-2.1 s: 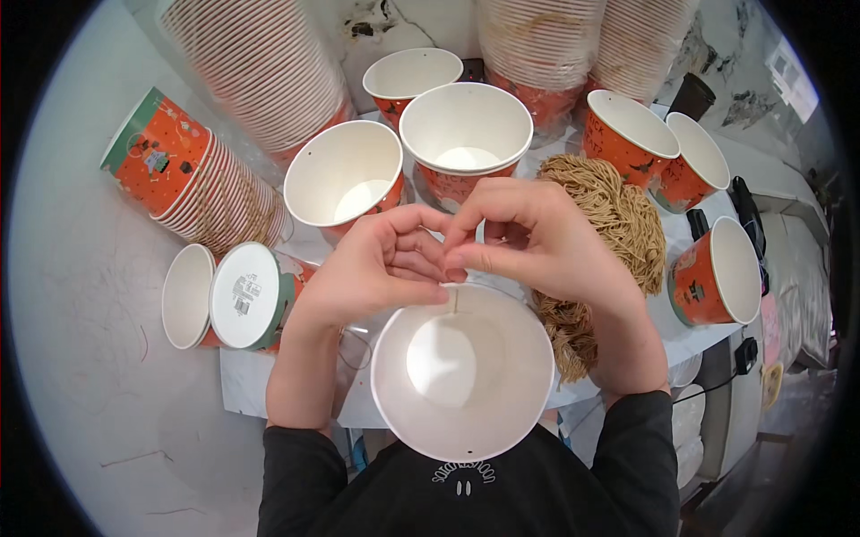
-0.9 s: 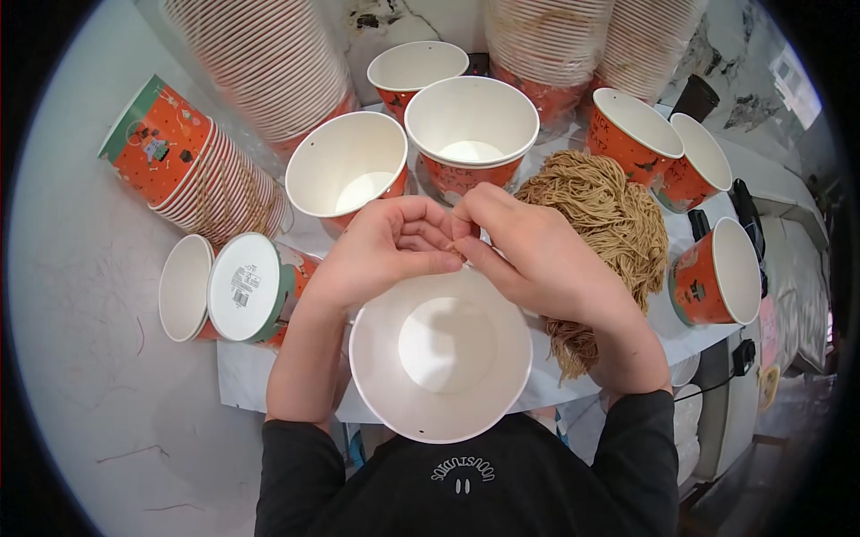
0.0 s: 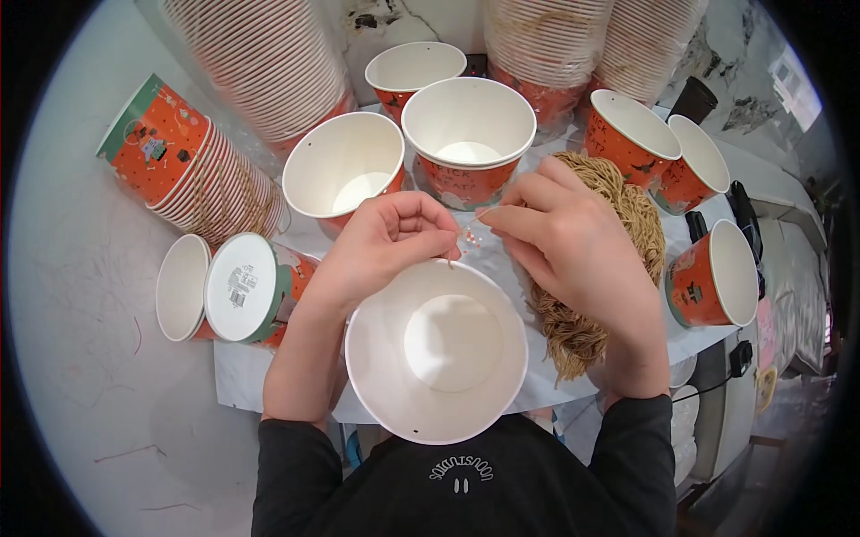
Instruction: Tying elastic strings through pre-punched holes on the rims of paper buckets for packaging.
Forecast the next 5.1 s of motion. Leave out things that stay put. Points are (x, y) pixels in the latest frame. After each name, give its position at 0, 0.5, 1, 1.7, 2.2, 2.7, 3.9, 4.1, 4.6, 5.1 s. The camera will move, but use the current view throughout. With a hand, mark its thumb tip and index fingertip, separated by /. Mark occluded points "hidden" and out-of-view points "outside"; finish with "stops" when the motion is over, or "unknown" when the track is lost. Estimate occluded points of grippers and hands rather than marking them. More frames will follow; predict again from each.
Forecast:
orange paper bucket with white interior: (437, 352) (449, 344) (453, 331) (467, 323) (476, 342) (485, 354) (468, 353) (479, 345) (479, 332) (480, 334)
tan elastic string: (464, 231) (469, 221) (463, 214) (457, 213) (459, 227) (458, 238) (453, 240) (453, 237) (462, 228) (457, 229)
left hand: (451, 243)/(451, 235) (460, 242)/(470, 225) (449, 218)/(454, 209) (443, 213)/(438, 191) (450, 224)/(446, 204) (451, 231)/(450, 205) (449, 241)/(448, 215) (456, 245)/(445, 230) (458, 233)/(457, 218) (453, 233)/(451, 224)
right hand: (508, 246)/(495, 223) (502, 216)/(502, 196) (500, 213)/(477, 186) (495, 216)/(494, 208) (483, 214)/(475, 222) (495, 231)/(473, 230) (469, 242)/(470, 232) (468, 238)/(472, 225) (466, 231)/(466, 214) (474, 228)/(473, 217)

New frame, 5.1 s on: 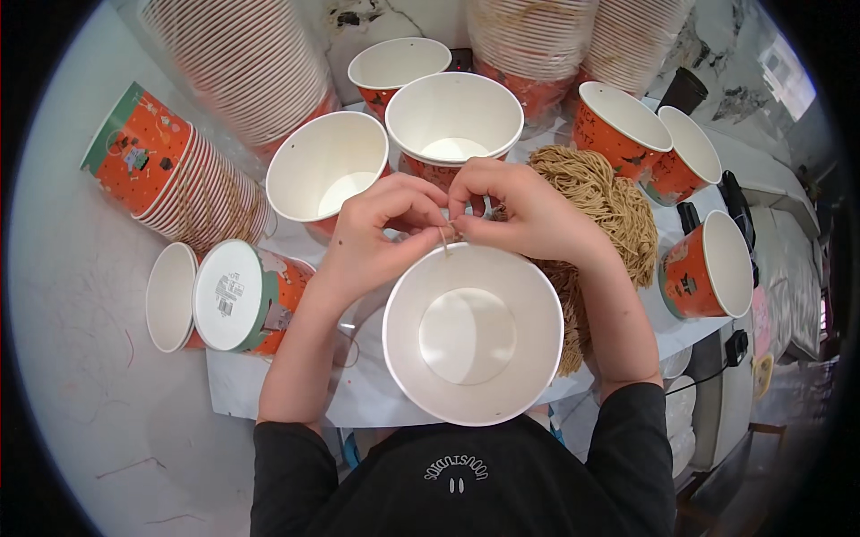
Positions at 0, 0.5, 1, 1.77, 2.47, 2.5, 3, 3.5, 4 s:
left hand: (442, 233)/(440, 223) (440, 230)/(437, 217) (435, 236)/(439, 223) (434, 234)/(434, 226) (427, 215)/(439, 225) (428, 216)/(439, 225) (432, 230)/(441, 232) (424, 214)/(439, 226) (430, 221)/(439, 232)
right hand: (464, 227)/(462, 216) (462, 218)/(463, 216) (457, 216)/(452, 215) (451, 220)/(444, 204) (452, 233)/(459, 210) (453, 234)/(459, 210) (452, 234)/(453, 226) (454, 233)/(462, 221) (450, 234)/(461, 222)

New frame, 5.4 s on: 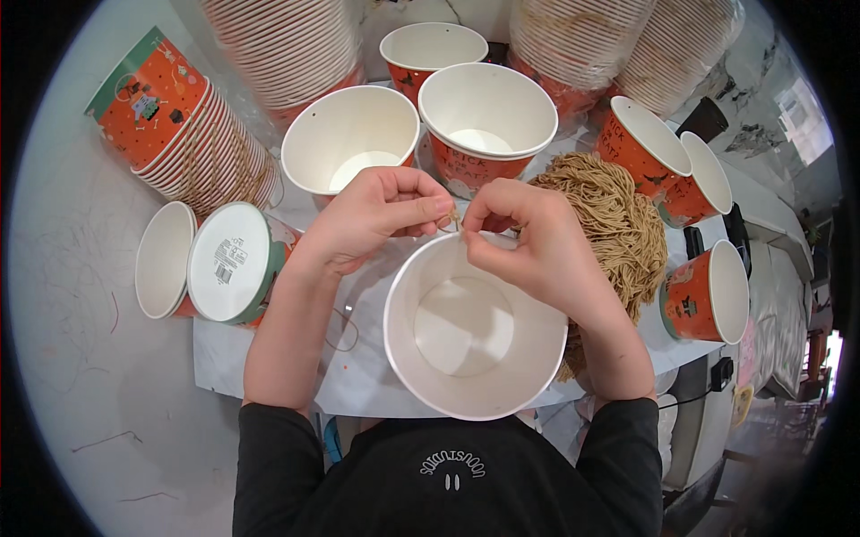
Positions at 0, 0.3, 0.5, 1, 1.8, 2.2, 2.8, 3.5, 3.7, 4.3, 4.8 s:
orange paper bucket with white interior: (474, 325) (474, 326) (475, 331) (473, 328) (484, 319) (486, 319) (455, 290) (437, 262) stops
tan elastic string: (451, 220) (449, 219) (449, 218) (451, 215) (464, 205) (459, 218) (491, 197) (485, 196) (510, 214) (517, 181) (445, 232)
left hand: (447, 201)/(448, 207) (444, 199)/(446, 203) (444, 200)/(446, 205) (445, 189)/(447, 193) (470, 214)/(466, 193) (473, 225)/(472, 204) (416, 210)/(412, 197) (490, 283)/(497, 240) (499, 281)/(502, 233) (482, 276)/(488, 265) (451, 232)/(458, 219)
right hand: (475, 241)/(483, 231) (476, 248)/(481, 236) (477, 250)/(480, 239) (480, 228)/(482, 217) (483, 211)/(476, 199) (482, 224)/(473, 209) (582, 193)/(561, 176) (527, 179)/(498, 167) (531, 176)/(503, 161) (570, 142)/(547, 119) (462, 226)/(451, 187)

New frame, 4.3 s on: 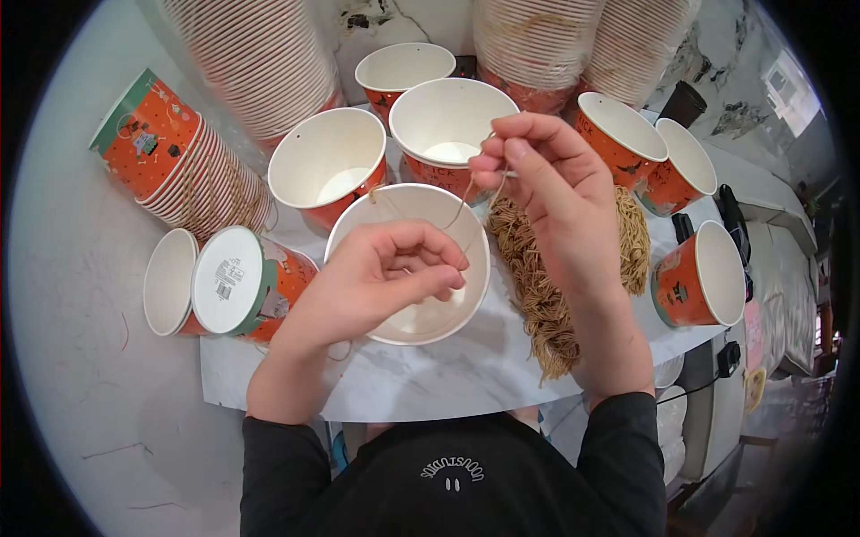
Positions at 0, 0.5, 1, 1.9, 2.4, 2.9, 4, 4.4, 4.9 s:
orange paper bucket with white interior: (407, 264) (407, 264) (407, 264) (400, 269) (399, 269) (398, 291) (408, 273) (426, 321) (447, 364)
tan elastic string: (473, 185) (412, 239) (425, 257) (439, 246) (437, 246) (452, 300) (460, 287) (480, 282) (456, 365)
left hand: (451, 278)/(458, 268) (417, 239)/(425, 227) (429, 300)/(426, 248) (436, 338)/(462, 283) (440, 337)/(463, 284) (443, 314)/(466, 288) (462, 288)/(460, 291) (470, 288)/(475, 292) (429, 288)/(411, 248)
right hand: (517, 141)/(495, 123) (425, 232)/(414, 198) (450, 267)/(449, 252) (476, 314)/(483, 301) (477, 311)/(484, 299) (479, 307)/(482, 291) (496, 303)/(502, 269) (500, 291)/(500, 261) (448, 286)/(434, 278)

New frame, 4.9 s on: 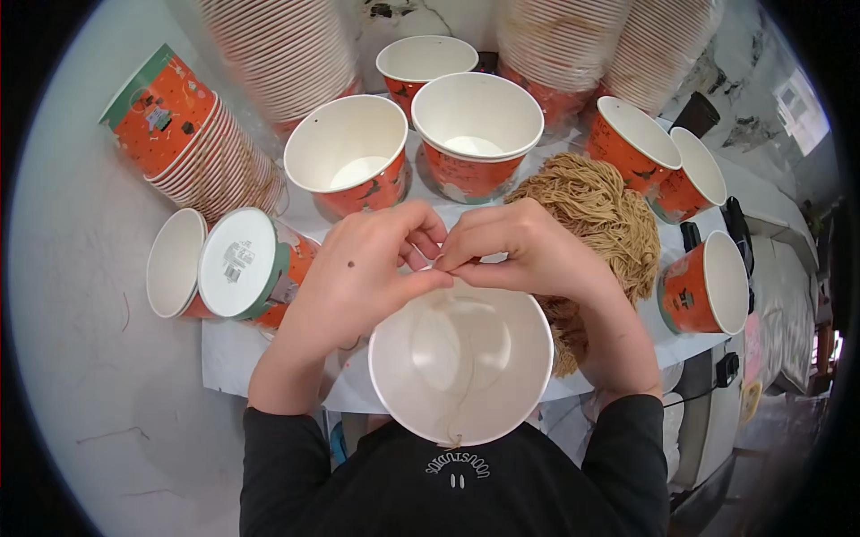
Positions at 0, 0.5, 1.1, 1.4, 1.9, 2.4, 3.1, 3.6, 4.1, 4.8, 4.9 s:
orange paper bucket with white interior: (461, 354) (443, 331) (420, 345) (463, 334) (482, 327) (481, 323) (478, 325) (477, 325) (475, 327) (472, 336) (470, 338)
tan elastic string: (470, 356) (437, 326) (414, 334) (447, 268) (428, 299) (423, 305) (419, 307) (415, 315) stops
left hand: (447, 277)/(432, 236) (432, 254)/(426, 228) (418, 256)/(422, 242) (425, 238)/(415, 231) (438, 205)/(436, 214) (433, 232)/(431, 217) (440, 237)/(436, 224) (441, 226)/(442, 226) (448, 228)/(449, 229) (445, 241)/(449, 243) (445, 244)/(448, 243)
right hand: (465, 277)/(453, 268) (458, 257)/(446, 249) (463, 275)/(452, 267) (466, 258)/(466, 248) (467, 236)/(465, 231) (470, 223)/(470, 215) (460, 231)/(459, 212) (459, 252)/(462, 236) (461, 246)/(472, 232) (462, 247)/(466, 237) (461, 249)/(465, 239)

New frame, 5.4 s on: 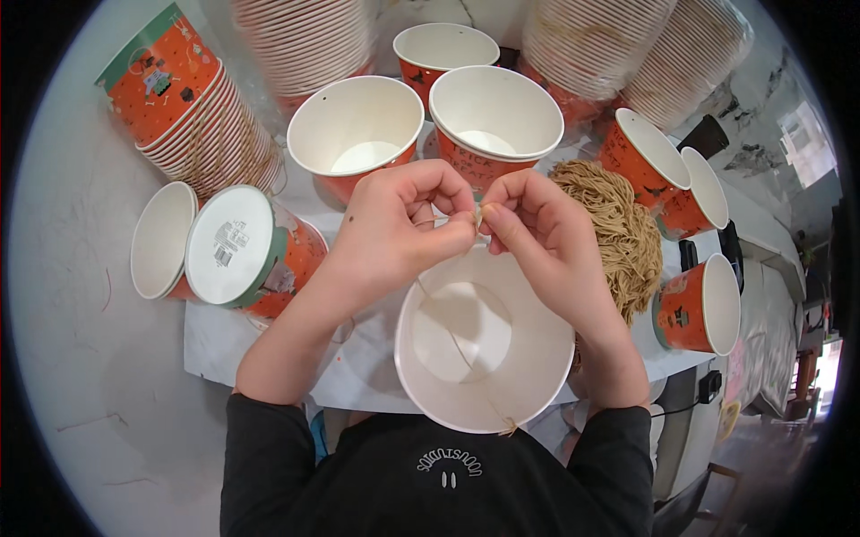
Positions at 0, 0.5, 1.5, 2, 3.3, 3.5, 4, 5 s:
orange paper bucket with white interior: (484, 338) (479, 333) (473, 335) (477, 331) (477, 326) (478, 324) (476, 321) (471, 328)
left hand: (463, 230)/(460, 219) (460, 221)/(457, 214) (446, 228)/(452, 218) (459, 216)/(458, 209) (474, 204)/(467, 195) (474, 205)/(466, 196) (463, 209)/(462, 196) (449, 214)/(447, 214)
right hand: (487, 215)/(486, 206) (482, 231)/(489, 213) (478, 246)/(481, 234) (479, 242)/(481, 227) (489, 209)/(490, 201) (486, 215)/(488, 206) (480, 213)/(480, 211) (476, 237)/(484, 225)

